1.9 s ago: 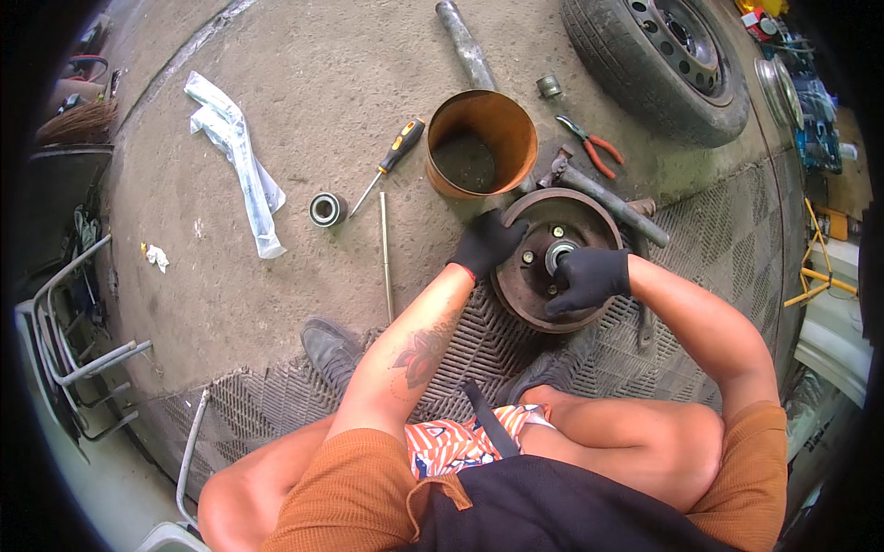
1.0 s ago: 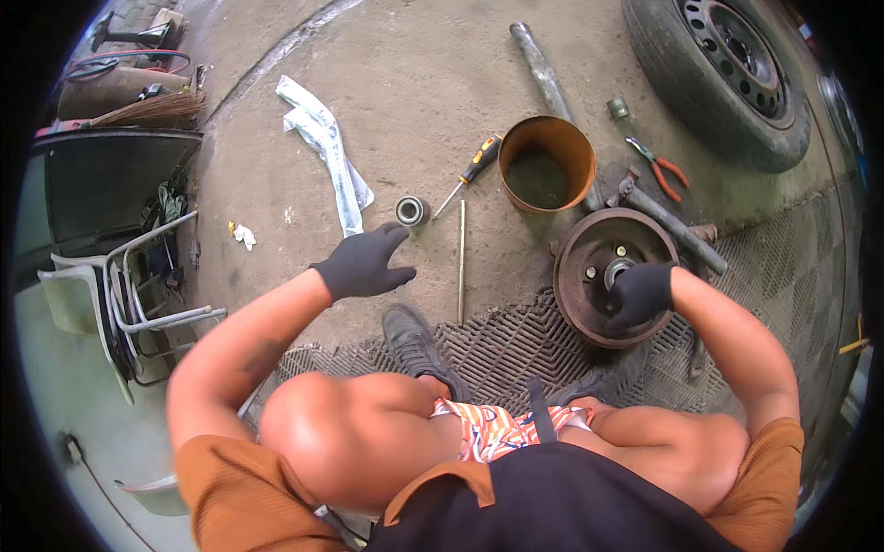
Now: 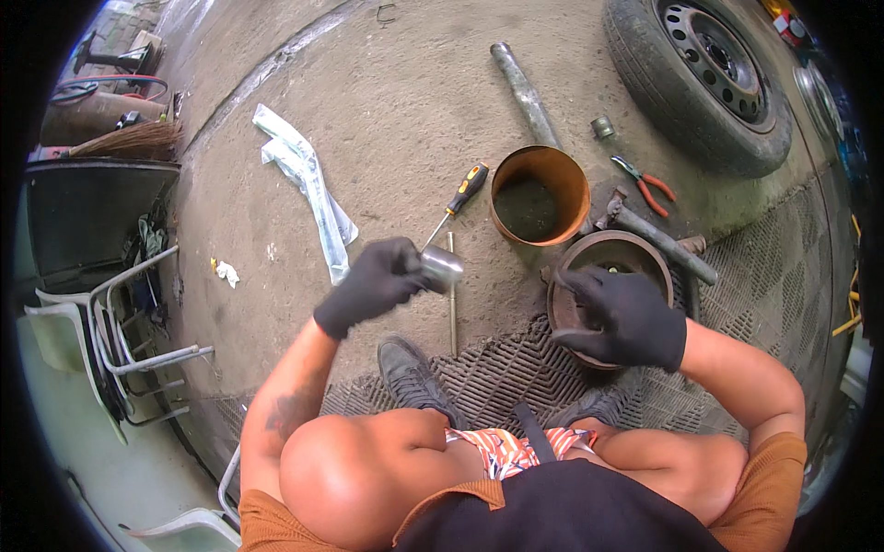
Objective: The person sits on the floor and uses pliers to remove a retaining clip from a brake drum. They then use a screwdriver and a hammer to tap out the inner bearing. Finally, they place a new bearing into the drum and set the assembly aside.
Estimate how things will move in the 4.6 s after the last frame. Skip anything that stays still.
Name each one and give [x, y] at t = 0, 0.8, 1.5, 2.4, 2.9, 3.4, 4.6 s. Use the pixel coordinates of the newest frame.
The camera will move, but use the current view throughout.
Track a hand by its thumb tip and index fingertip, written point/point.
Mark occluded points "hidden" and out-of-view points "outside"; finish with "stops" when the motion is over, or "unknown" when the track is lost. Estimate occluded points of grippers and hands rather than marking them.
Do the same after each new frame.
cylindrical steel bearing: [439, 268] [544, 328] [547, 334] [273, 211] stops
left hand: [433, 280]/[418, 274] [526, 368]/[485, 348] [517, 363]/[475, 351] [325, 233]/[313, 239] [405, 264]/[394, 268] [411, 271]/[399, 276] [413, 271]/[401, 275]
right hand: [565, 342]/[568, 283] [543, 369]/[537, 293] [549, 374]/[538, 301] [628, 296]/[628, 272] [627, 316]/[632, 300] [614, 357]/[623, 331] [615, 359]/[626, 336]

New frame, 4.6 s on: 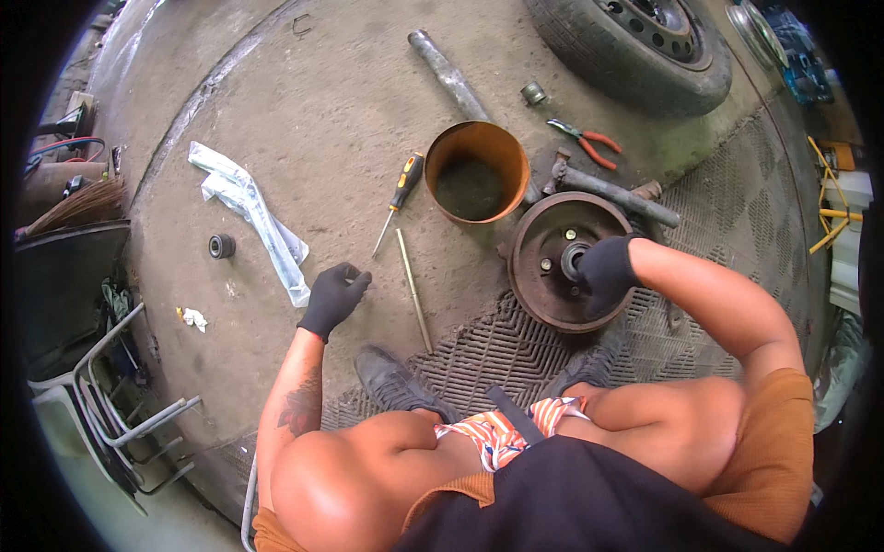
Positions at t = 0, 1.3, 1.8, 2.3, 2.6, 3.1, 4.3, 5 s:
rusty orange metal cylinder: [477, 172] [477, 172] [477, 172] [479, 169] [580, 119] [650, 127] [673, 139] [681, 140]
yellow and black screwdriver: [401, 197] [401, 197] [398, 195] [390, 218] [360, 227] [367, 218] [484, 177] [484, 177]
thin metal rod: [414, 290] [414, 290] [414, 290] [411, 299] [400, 299] [401, 300] [454, 171] [454, 171]
left hand: [366, 279]/[356, 286] [370, 281]/[360, 286] [409, 238]/[391, 215] [403, 263]/[397, 241] [393, 273]/[377, 264] [389, 266]/[378, 262] [297, 236]/[264, 240] [283, 238]/[270, 244]
right hand: [588, 320]/[595, 295] [587, 317]/[593, 290] [568, 257]/[570, 235] [523, 168]/[524, 164] [643, 118]/[633, 125] [692, 131]/[686, 136] [673, 125]/[688, 106] [593, 286]/[578, 256]

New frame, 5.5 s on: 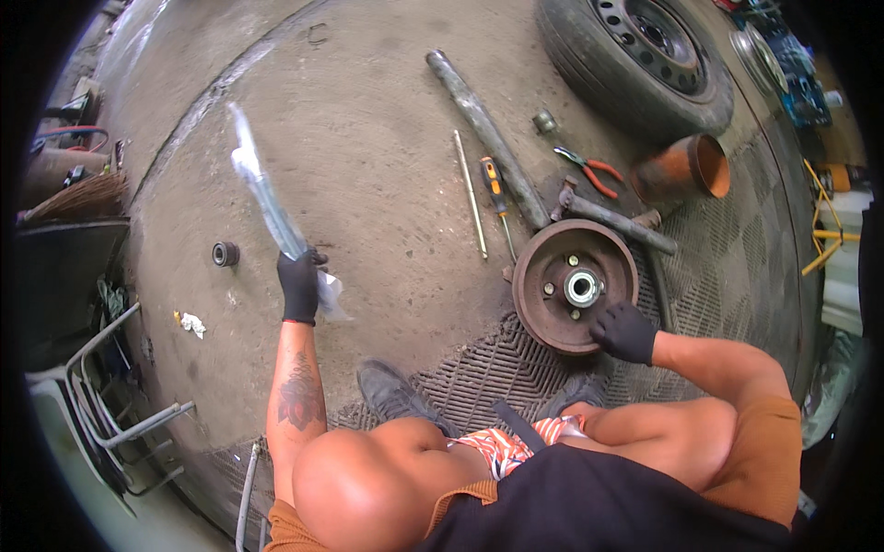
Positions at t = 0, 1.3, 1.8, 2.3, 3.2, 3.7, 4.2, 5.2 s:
rusty brake drum: [576, 286] [750, 446] [786, 282] [725, 48] hidden hidden hidden hidden
right hand: [602, 341]/[593, 329] [725, 519]/[754, 450] [680, 506]/[709, 448] [768, 45]/[779, 139] outside unknown

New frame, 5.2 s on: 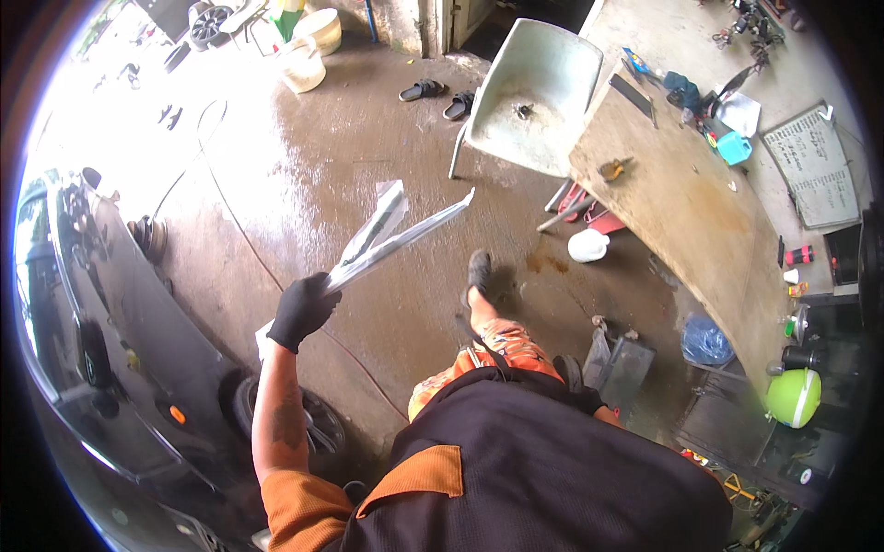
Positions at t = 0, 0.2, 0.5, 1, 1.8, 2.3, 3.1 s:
rusty brake drum: [569, 374] [553, 328] [528, 230] [511, 117] [506, 112] [510, 97] [489, 52]
long plastic-wrapped parts: [370, 253] [347, 202] [326, 178] [389, 86] [524, 100] stops
left hand: [335, 296]/[326, 293] [312, 253]/[305, 253] [297, 225]/[290, 232] [345, 109]/[340, 112] [509, 105]/[512, 99] [494, 102]/[495, 98] [317, 116]/[316, 126]
right hand: [561, 399]/[568, 394] [545, 353]/[552, 353] [521, 247]/[532, 258] [497, 143]/[505, 140] [484, 138]/[490, 137] [489, 125]/[497, 117] [450, 54]/[457, 54]

